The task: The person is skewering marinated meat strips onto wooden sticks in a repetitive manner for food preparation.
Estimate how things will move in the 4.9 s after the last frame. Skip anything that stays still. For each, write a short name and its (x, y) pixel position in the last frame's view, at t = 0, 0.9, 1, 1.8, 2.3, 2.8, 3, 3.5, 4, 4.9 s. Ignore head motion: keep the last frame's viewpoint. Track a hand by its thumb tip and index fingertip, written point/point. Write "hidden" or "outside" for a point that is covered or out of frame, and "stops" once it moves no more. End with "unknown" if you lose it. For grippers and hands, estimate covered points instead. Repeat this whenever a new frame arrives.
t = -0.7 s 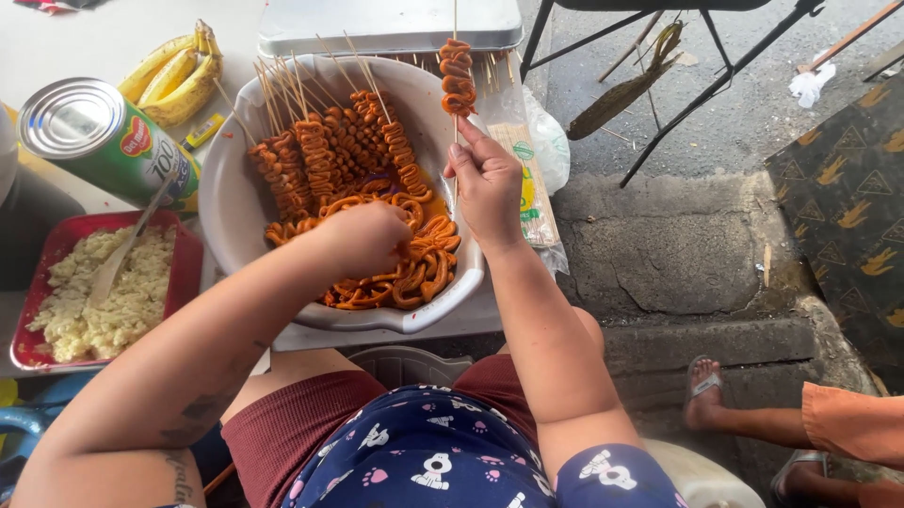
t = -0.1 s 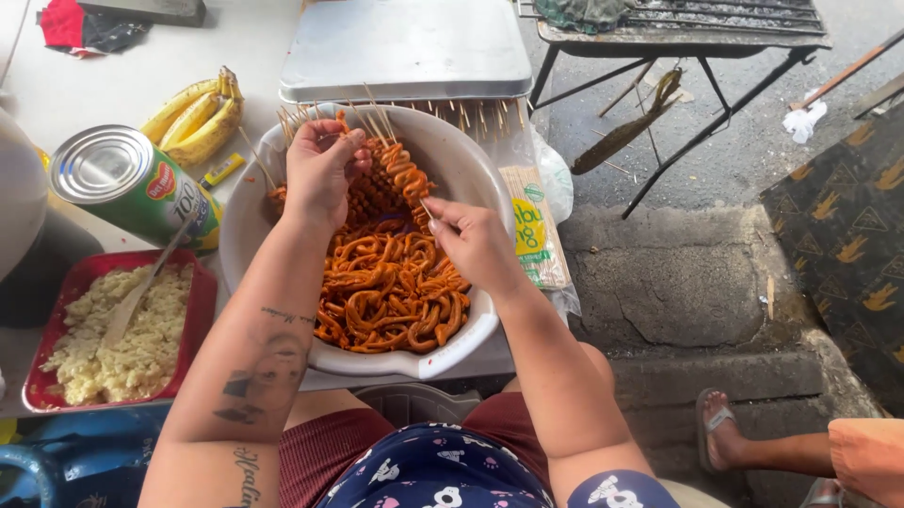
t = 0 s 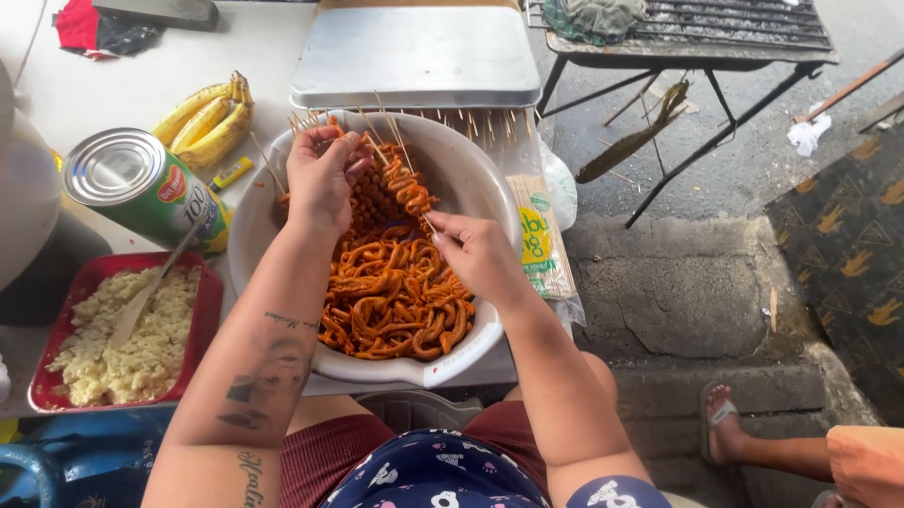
wooden skewer with marinated meat: (405, 183) (399, 186) (400, 187) (399, 196) (399, 190) (406, 191) (406, 187) (551, 52) (187, 170) (401, 173)
orange marinated meat strip: (339, 134) (351, 128) (356, 128) (354, 157) (358, 147) (383, 154) (383, 150) hidden hidden hidden
left hand: (352, 137)/(334, 135) (347, 130)/(344, 136) (348, 128)/(346, 133) (358, 130)/(349, 126) (349, 129)/(343, 140) (384, 143)/(372, 150) (394, 147)/(387, 149) (399, 181)/(385, 170) (411, 228)/(406, 225) (400, 149)/(396, 142)
right hand: (436, 235)/(422, 217) (434, 236)/(419, 217) (435, 236)/(418, 218) (435, 239)/(415, 220) (438, 235)/(421, 215) (436, 232)/(422, 212) (435, 230)/(419, 211) (554, 118)/(550, 101) (256, 186)/(222, 187) (428, 221)/(407, 195)

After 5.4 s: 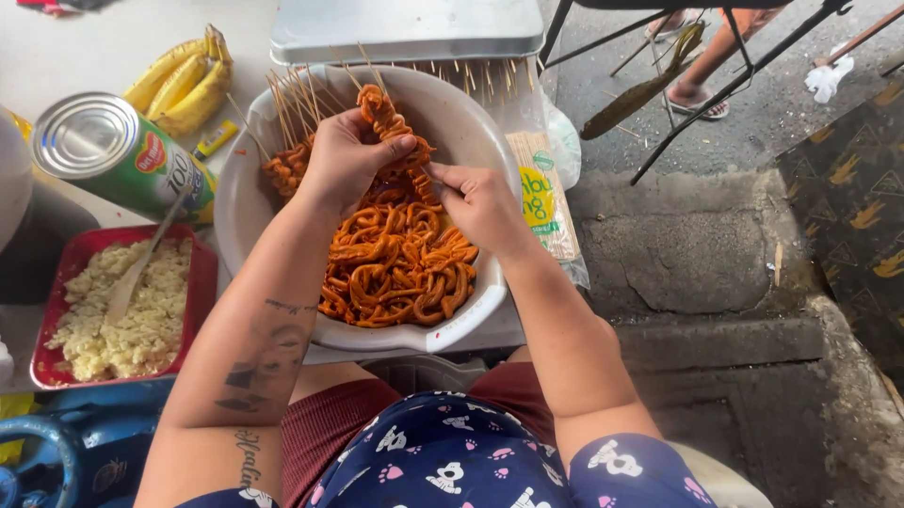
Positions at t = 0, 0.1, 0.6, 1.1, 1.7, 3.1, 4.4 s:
wooden skewer with marinated meat: (401, 138) (400, 140) (435, 96) (456, 82) (463, 81) (394, 140) (391, 140)
orange marinated meat strip: (373, 103) (372, 105) (423, 56) (450, 39) (460, 39) hidden hidden
left hand: (419, 141)/(404, 124) (421, 144)/(406, 128) (397, 189)/(396, 179) (395, 195)/(406, 200) (414, 202)/(399, 206) (343, 75)/(335, 82) (339, 77)/(324, 89)
right hand: (429, 184)/(410, 165) (431, 185)/(414, 169) (451, 165)/(443, 144) (461, 155)/(455, 130) (463, 155)/(460, 131) (437, 188)/(422, 171) (431, 193)/(423, 172)

